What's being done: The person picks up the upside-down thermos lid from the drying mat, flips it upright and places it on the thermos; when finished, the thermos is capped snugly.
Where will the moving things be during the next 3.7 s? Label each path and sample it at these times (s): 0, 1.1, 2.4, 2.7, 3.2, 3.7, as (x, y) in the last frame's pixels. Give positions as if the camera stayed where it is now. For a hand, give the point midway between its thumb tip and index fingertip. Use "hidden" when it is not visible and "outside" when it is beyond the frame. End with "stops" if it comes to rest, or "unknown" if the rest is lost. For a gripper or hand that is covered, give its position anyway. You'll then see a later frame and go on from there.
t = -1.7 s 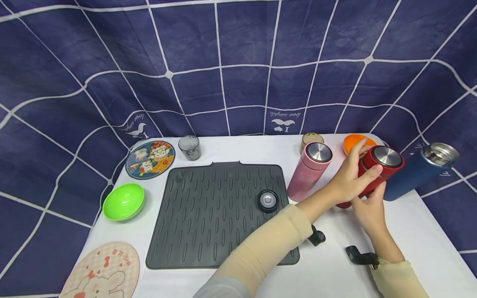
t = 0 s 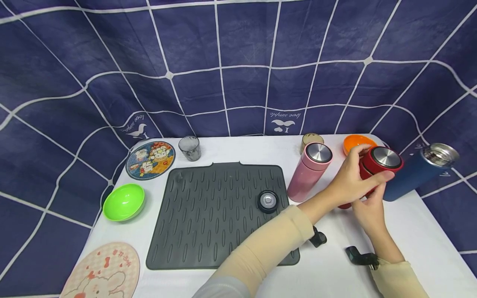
red thermos body: (362, 186) (362, 186) (361, 187) (360, 187) (358, 187) (350, 192)
right hand: (360, 180) (361, 181) (360, 180) (358, 182) (357, 181) (350, 180)

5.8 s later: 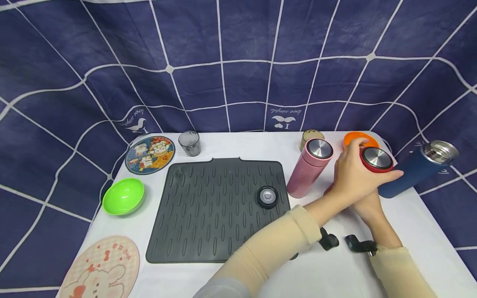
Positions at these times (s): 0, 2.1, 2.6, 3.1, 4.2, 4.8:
red thermos body: hidden (341, 195) hidden hidden (345, 185) (345, 185)
dark blue thermos body: (417, 168) (417, 168) (417, 168) (417, 168) (415, 172) (414, 182)
left hand: (389, 158) (385, 162) (383, 160) (375, 205) (266, 197) (266, 199)

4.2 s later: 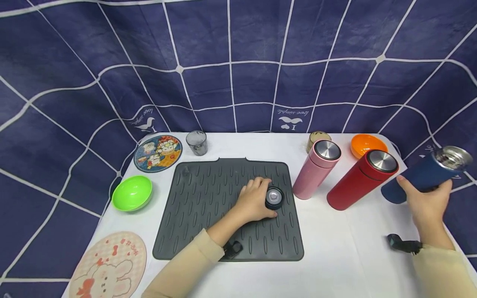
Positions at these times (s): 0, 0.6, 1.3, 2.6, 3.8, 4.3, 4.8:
dark blue thermos body: (425, 175) (424, 186) (425, 188) (393, 198) (391, 197) (388, 197) (407, 192)
dark blue thermos lid: (274, 198) (274, 198) (289, 203) (475, 189) (462, 172) stops
left hand: (272, 198) (272, 200) (292, 206) (473, 193) (466, 171) (466, 172) (460, 168)
right hand: (422, 176) (421, 185) (419, 189) (422, 200) (420, 193) (418, 195) (420, 192)

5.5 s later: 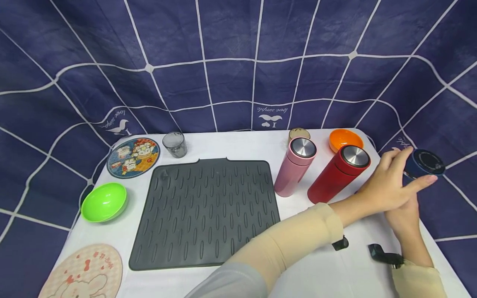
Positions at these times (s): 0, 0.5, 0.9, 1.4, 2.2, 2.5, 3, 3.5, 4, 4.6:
left hand: (424, 163) (426, 166) (424, 161) (429, 164) (419, 166) (415, 164) (417, 167) (413, 161) (416, 162) (418, 165)

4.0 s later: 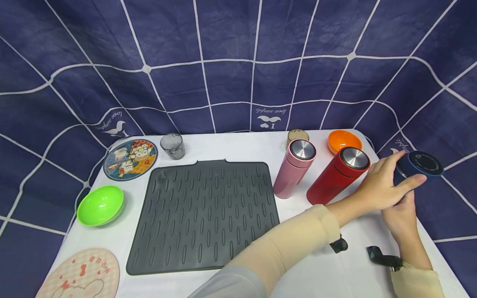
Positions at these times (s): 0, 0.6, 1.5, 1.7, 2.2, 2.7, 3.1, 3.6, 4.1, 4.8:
dark blue thermos body: (399, 182) (400, 181) (400, 180) (400, 180) (405, 186) (408, 186) (407, 187) (400, 183) (402, 183) (397, 183)
left hand: (416, 164) (417, 167) (418, 165) (415, 164) (412, 163) (416, 165) (417, 165) (419, 168) (422, 168) (424, 170)
right hand: (390, 185) (390, 186) (387, 186) (390, 185) (389, 185) (388, 186) (387, 187) (385, 188) (382, 189) (379, 191)

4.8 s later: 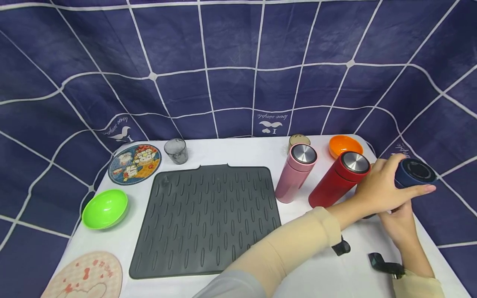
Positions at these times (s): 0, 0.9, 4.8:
dark blue thermos body: (398, 186) hidden (360, 199)

